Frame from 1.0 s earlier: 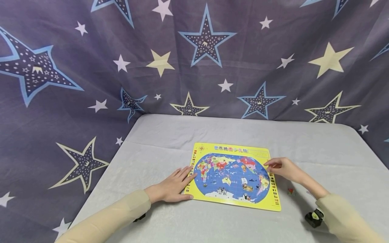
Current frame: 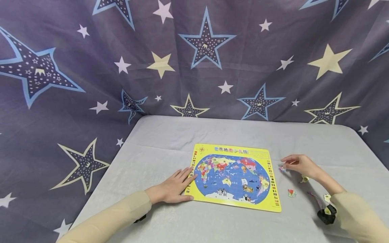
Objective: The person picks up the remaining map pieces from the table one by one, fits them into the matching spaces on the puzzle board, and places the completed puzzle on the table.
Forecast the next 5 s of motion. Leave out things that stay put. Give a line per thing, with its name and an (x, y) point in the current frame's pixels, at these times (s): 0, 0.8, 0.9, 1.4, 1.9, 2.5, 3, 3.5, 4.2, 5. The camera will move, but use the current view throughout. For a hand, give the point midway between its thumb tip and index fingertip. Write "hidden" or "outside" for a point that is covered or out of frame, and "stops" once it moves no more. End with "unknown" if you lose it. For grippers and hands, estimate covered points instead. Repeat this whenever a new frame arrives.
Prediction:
small pale purple map piece: (283, 169) (282, 170) (283, 170) (283, 170) (283, 170) (283, 170) (284, 170) (280, 167) (259, 164) (240, 166)
right hand: (277, 163) (276, 168) (276, 168) (276, 169) (276, 170) (276, 171) (277, 170) (274, 165) (255, 161) (237, 164)

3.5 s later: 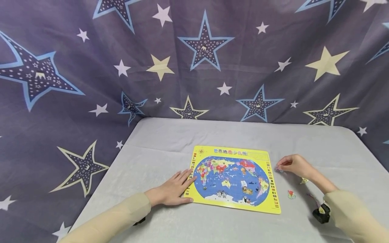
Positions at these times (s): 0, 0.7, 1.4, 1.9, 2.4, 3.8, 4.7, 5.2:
small pale purple map piece: (279, 168) (259, 165) (240, 168) (230, 169) (219, 172) (204, 180) stops
right hand: (273, 167) (254, 163) (236, 166) (227, 166) (216, 169) (200, 177) (199, 179) (199, 180)

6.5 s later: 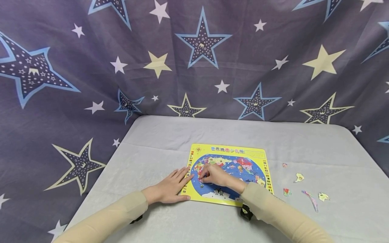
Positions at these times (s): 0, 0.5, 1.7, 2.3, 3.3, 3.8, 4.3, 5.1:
right hand: (195, 179) (197, 178) (232, 174) (254, 175) (275, 186) (278, 191) stops

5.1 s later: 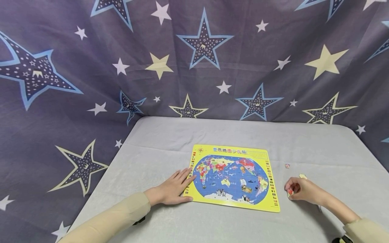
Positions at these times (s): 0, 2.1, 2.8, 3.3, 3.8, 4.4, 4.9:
red and green map piece: (290, 193) (255, 180) (238, 175) (226, 173) (218, 174) (209, 175) (204, 174)
right hand: (281, 194) (249, 178) (232, 175) (220, 173) (213, 172) (205, 172) (200, 171)

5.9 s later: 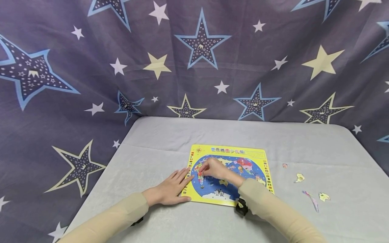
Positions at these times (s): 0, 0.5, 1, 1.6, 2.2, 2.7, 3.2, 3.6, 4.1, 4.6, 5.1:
right hand: (196, 173) (196, 173) (196, 174) (195, 175) (197, 174) (207, 172) (219, 171) (233, 171) (253, 170) (270, 170) (285, 172)

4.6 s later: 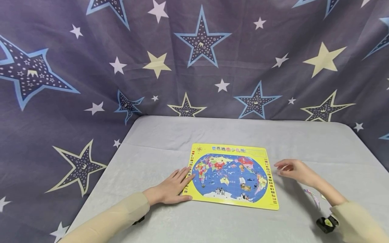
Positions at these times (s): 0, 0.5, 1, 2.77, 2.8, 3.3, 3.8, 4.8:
long thin purple map piece: (314, 196) (314, 196) (314, 196) (314, 198) (314, 198) (314, 199) (303, 195) (276, 185)
right hand: (271, 168) (287, 170) (299, 179) (301, 194) (301, 194) (299, 193) (289, 188) (267, 178)

